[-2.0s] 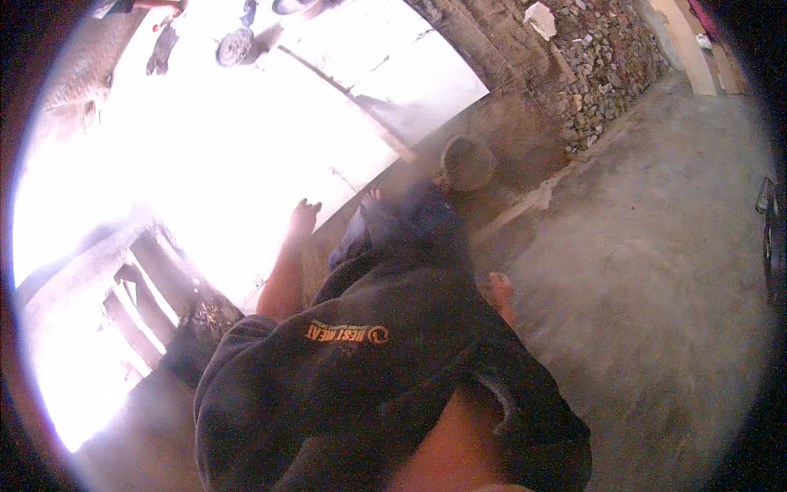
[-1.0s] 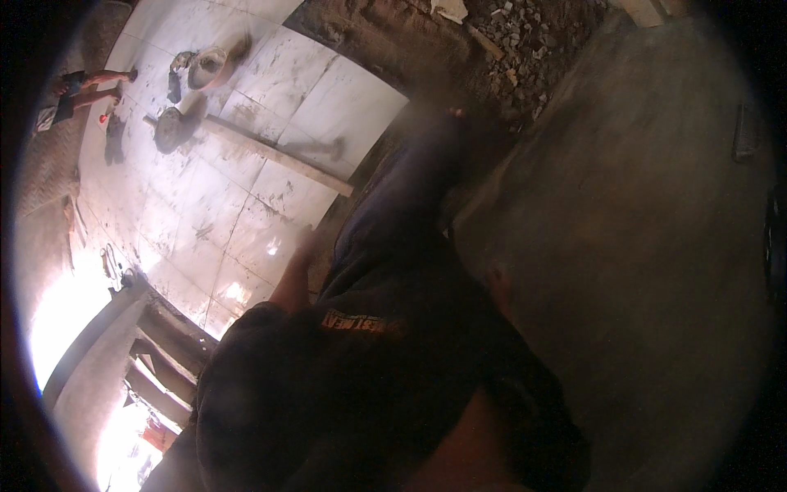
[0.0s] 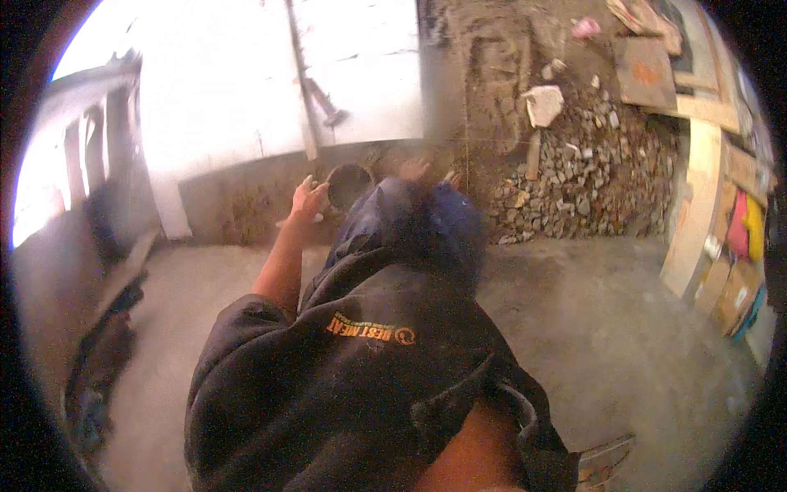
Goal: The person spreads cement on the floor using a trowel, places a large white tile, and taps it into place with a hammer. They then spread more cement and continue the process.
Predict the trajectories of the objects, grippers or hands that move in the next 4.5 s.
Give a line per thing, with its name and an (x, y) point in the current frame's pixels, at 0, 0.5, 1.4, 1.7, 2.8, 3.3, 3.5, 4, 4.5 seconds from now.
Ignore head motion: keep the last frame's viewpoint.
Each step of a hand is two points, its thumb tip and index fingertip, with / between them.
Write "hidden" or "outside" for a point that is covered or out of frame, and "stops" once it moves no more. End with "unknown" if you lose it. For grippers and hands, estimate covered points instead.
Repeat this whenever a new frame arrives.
wooden-handled metal trowel: hidden (300, 220) (300, 220) (300, 220) (352, 242) (366, 256) (382, 205) (455, 69) (459, 88)
left hand: (327, 184)/(314, 176) (380, 294)/(366, 296) (356, 248)/(348, 252) (321, 229)/(318, 234) (339, 247)/(341, 255) (388, 307)/(370, 308) (385, 303)/(367, 304) (386, 271)/(369, 270) (416, 230)/(395, 223)
right hand: (474, 310)/(476, 311) (583, 192)/(580, 192) (510, 209)/(514, 208) (441, 158)/(444, 154) (358, 253)/(356, 239) (362, 264)/(367, 257) (387, 215)/(386, 208) (443, 72)/(448, 76) (452, 83)/(453, 89)

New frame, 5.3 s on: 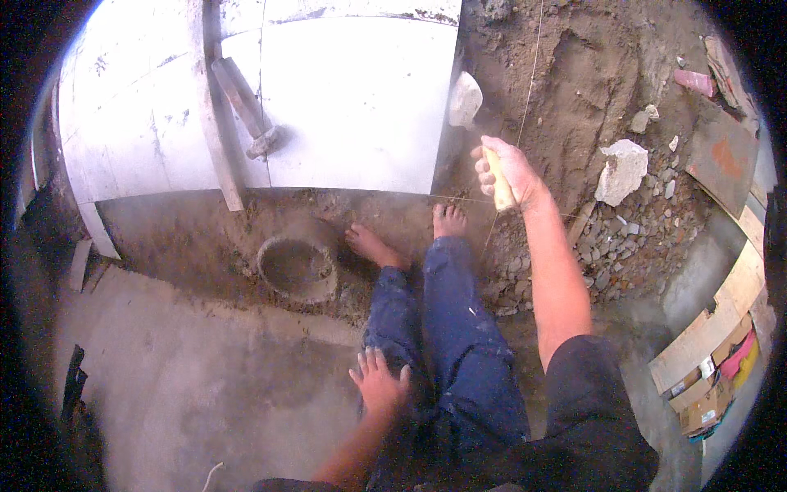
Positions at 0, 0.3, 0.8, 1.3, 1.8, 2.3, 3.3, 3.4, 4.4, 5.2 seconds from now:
wooden-handled metal trowel: (473, 127) (480, 111) (488, 70) (482, 77) (489, 84) (478, 139) (506, 209) (514, 208) (516, 162) (499, 161)
left hand: (405, 369)/(375, 350) (407, 368)/(376, 349) (404, 369)/(375, 349) (404, 369)/(377, 349) (405, 369)/(378, 349) (403, 368)/(376, 349) (414, 365)/(384, 349) (417, 365)/(387, 350) (431, 367)/(403, 354) (440, 364)/(412, 352)
right hand: (485, 137)/(476, 154) (489, 120)/(473, 133) (492, 77)/(477, 89) (475, 82)/(472, 99) (478, 95)/(485, 106) (472, 156)/(467, 171) (501, 231)/(506, 234) (510, 235)/(516, 235) (519, 188)/(532, 187) (478, 184)/(486, 191)

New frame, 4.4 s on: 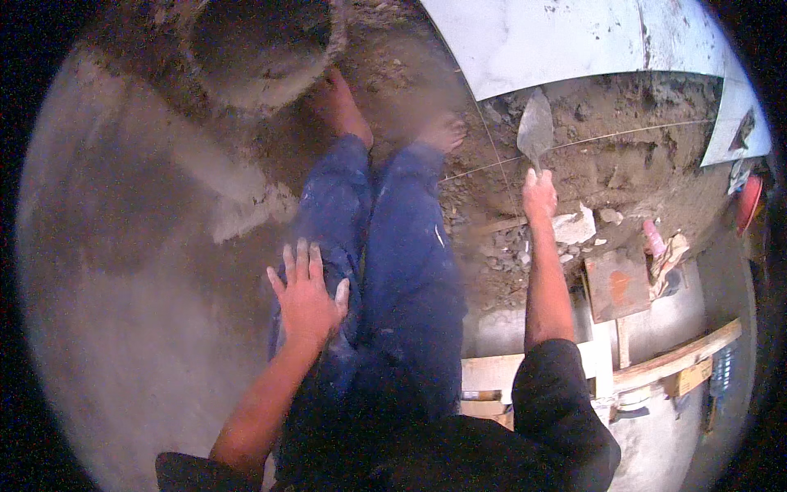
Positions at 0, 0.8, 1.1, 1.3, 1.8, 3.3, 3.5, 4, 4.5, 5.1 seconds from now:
wooden-handled metal trowel: (536, 150) (519, 134) (524, 142) (541, 187) (448, 168) outside outside outside outside outside
left hand: (341, 281)/(311, 246) (352, 282)/(321, 249) (350, 282)/(318, 247) (350, 281)/(317, 246) (353, 283)/(320, 250) (365, 279)/(330, 249) (363, 279)/(331, 249) (364, 281)/(331, 252) (367, 281)/(333, 253) (372, 282)/(336, 252)
right hand: (531, 172)/(535, 180) (511, 137)/(506, 146) (523, 151)/(514, 157) (521, 208)/(529, 206) (464, 187)/(466, 198) (388, 5)/(408, 2) outside outside outside outside

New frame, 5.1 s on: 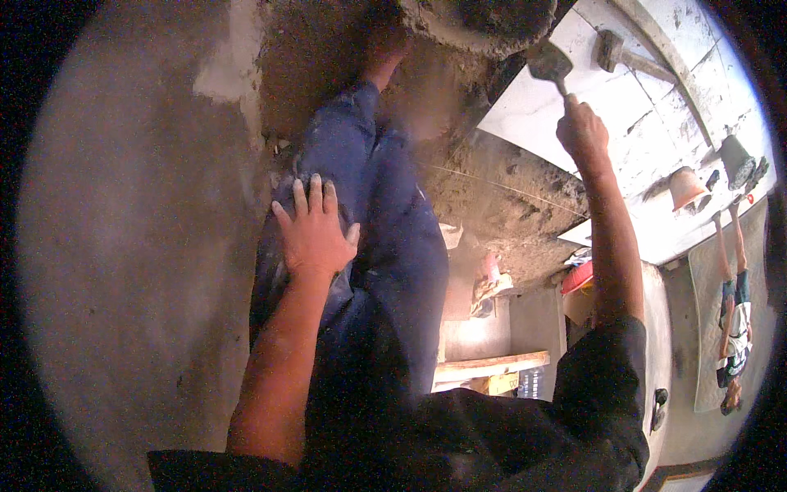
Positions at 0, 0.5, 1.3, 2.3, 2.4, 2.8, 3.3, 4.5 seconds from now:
wooden-handled metal trowel: (558, 80) (559, 77) (490, 158) (520, 103) (497, 128) (574, 36) (565, 100) hidden
right hand: (567, 115)/(571, 108) (566, 116)/(569, 107) (515, 184)/(516, 159) (533, 141)/(535, 131) (508, 161)/(513, 150) (584, 80)/(588, 71) (562, 144)/(577, 126) unknown

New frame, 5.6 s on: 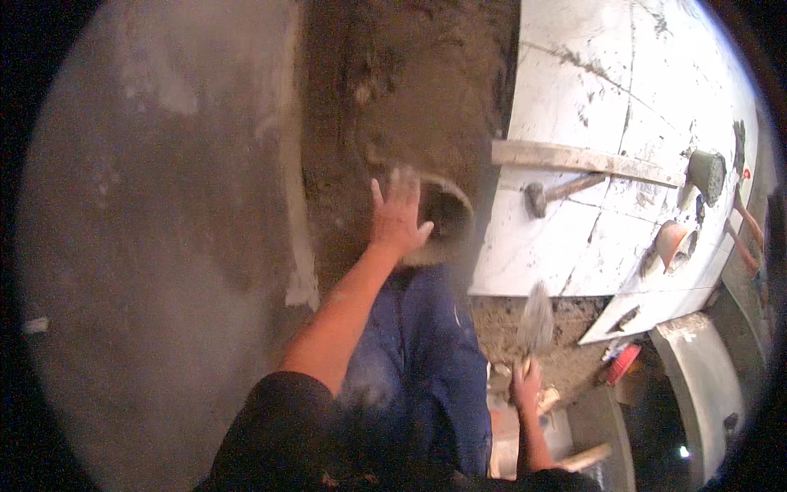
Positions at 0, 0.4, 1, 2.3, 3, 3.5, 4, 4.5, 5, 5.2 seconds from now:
wooden-handled metal trowel: (532, 338) hidden hidden (555, 351) outside hidden hidden hidden hidden hidden
cement-coated bucket with wire handle: (430, 219) (426, 219) (351, 284) hidden hidden hidden hidden hidden outside hidden
left hand: (431, 221)/(415, 175) (451, 251)/(439, 264) (371, 306)/(368, 313) unknown
right hand: (518, 364)/(531, 357) (467, 406)/(474, 407) (454, 420)/(462, 421) (516, 390)/(522, 394) outside unknown

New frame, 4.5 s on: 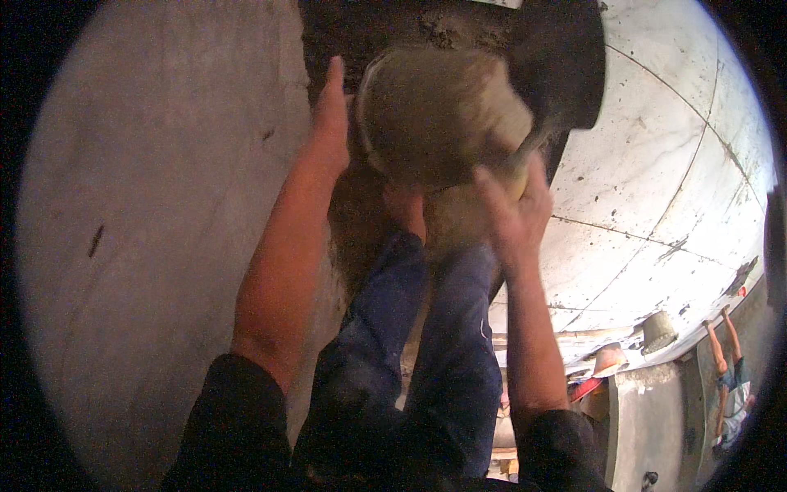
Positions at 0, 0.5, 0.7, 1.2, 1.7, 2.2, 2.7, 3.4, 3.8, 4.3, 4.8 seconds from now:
wooden-handled metal trowel: (551, 111) (545, 108) (605, 159) (633, 174) (576, 266) (485, 228) (538, 134) (442, 95) (513, 112) (469, 74) (505, 131)
cement-coated bucket with wire handle: (443, 117) (438, 129) (476, 158) (519, 164) (443, 321) (367, 286) (373, 266) stops
left hand: (338, 66)/(353, 91) (360, 80)/(364, 101) (393, 90)/(388, 105) (438, 113)/(425, 123) (322, 378)/(340, 334) (324, 358)/(347, 330) (356, 321)/(364, 308) (375, 324)/(378, 313) (378, 325)/(375, 312) stops
right hand: (498, 166)/(520, 141) (511, 143)/(520, 143) (561, 160)/(564, 160) (587, 172)/(592, 156) (555, 316)/(540, 281) (483, 254)/(499, 242) (544, 164)/(557, 166) (446, 119)/(459, 122) (532, 123)/(551, 125) (485, 86)/(503, 78) (518, 156)/(526, 156)

